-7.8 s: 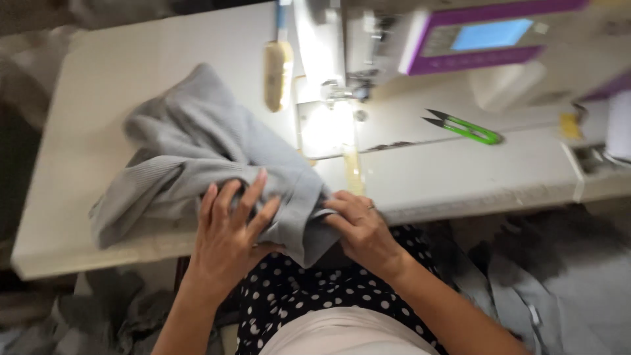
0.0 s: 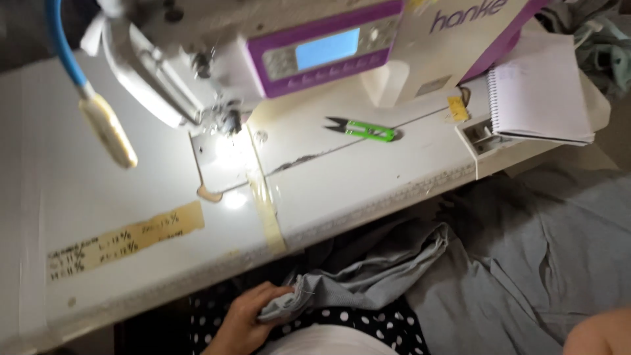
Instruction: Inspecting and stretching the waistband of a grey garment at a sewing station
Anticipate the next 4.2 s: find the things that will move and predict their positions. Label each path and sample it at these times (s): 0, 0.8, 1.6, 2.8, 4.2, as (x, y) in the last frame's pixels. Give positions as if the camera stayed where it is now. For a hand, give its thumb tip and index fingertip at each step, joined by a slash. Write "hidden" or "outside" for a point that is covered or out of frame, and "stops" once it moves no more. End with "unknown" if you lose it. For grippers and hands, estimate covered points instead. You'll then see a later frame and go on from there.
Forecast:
grey knit garment: (360, 276) (241, 315) (173, 318) (210, 264) (168, 331)
left hand: (285, 311)/(293, 292) outside outside (113, 274)/(105, 268) (118, 263)/(112, 256)
right hand: (555, 196)/(538, 131) (342, 290)/(341, 250) (300, 329)/(293, 300) (304, 168)/(303, 165) outside

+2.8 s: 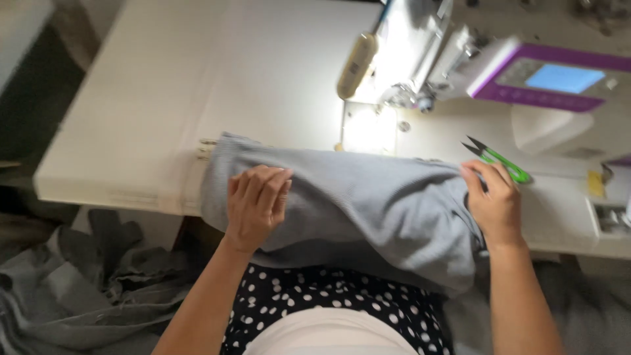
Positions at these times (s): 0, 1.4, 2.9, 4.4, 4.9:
grey knit garment: (355, 212) (332, 250) outside (312, 289) (282, 300)
left hand: (289, 180)/(289, 172) (281, 173)/(281, 165) outside (286, 323)/(280, 333) unknown
right hand: (467, 169)/(466, 166) outside (502, 312)/(468, 292) (389, 326)/(345, 314) (409, 347)/(402, 343)

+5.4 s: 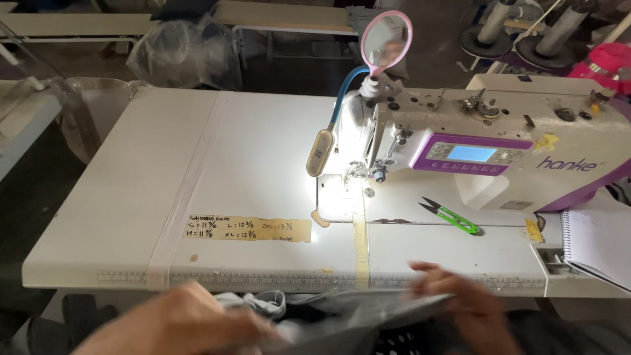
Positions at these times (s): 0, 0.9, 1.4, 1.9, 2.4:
grey knit garment: (330, 320) (329, 280) (344, 277) (351, 271) (334, 263)
right hand: (443, 310)/(420, 305) (436, 262)/(432, 252) (424, 254)/(413, 243) (437, 252)/(430, 244) (396, 219)/(395, 217)

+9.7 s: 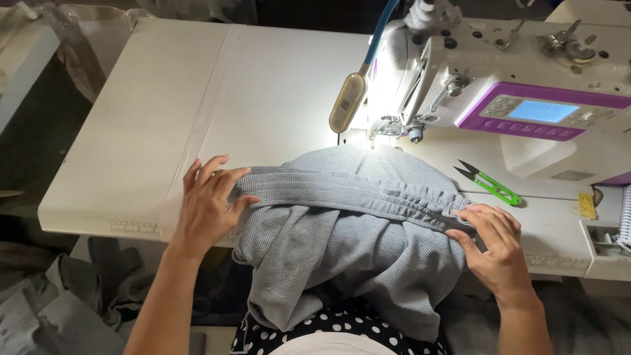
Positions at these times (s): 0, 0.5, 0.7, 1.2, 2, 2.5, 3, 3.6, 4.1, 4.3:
grey knit garment: (355, 247) (355, 247) (355, 247) (355, 247) (355, 247) (355, 247) (355, 247) (359, 226) (353, 212) (351, 210)
grey elastic waistband: (345, 194) (347, 193) (349, 194) (363, 201) (408, 237) (384, 256) (367, 206) (375, 182) (367, 176) (369, 182)
left hand: (259, 200)/(246, 172) (260, 199)/(253, 173) (253, 204)/(250, 182) (261, 264)/(260, 260) (398, 262)/(406, 216) (354, 262)/(344, 242) (330, 206)/(326, 206) (347, 179)/(342, 175) (345, 171)/(335, 171) (344, 180)/(334, 159)
right hand: (451, 231)/(456, 215) (454, 228)/(460, 213) (459, 225)/(464, 213) (478, 229)/(473, 219) (437, 260)/(438, 259) (418, 273)/(402, 239) (408, 208)/(403, 203) (394, 191)/(393, 182) (392, 182)/(401, 172) (393, 192)/(400, 182)

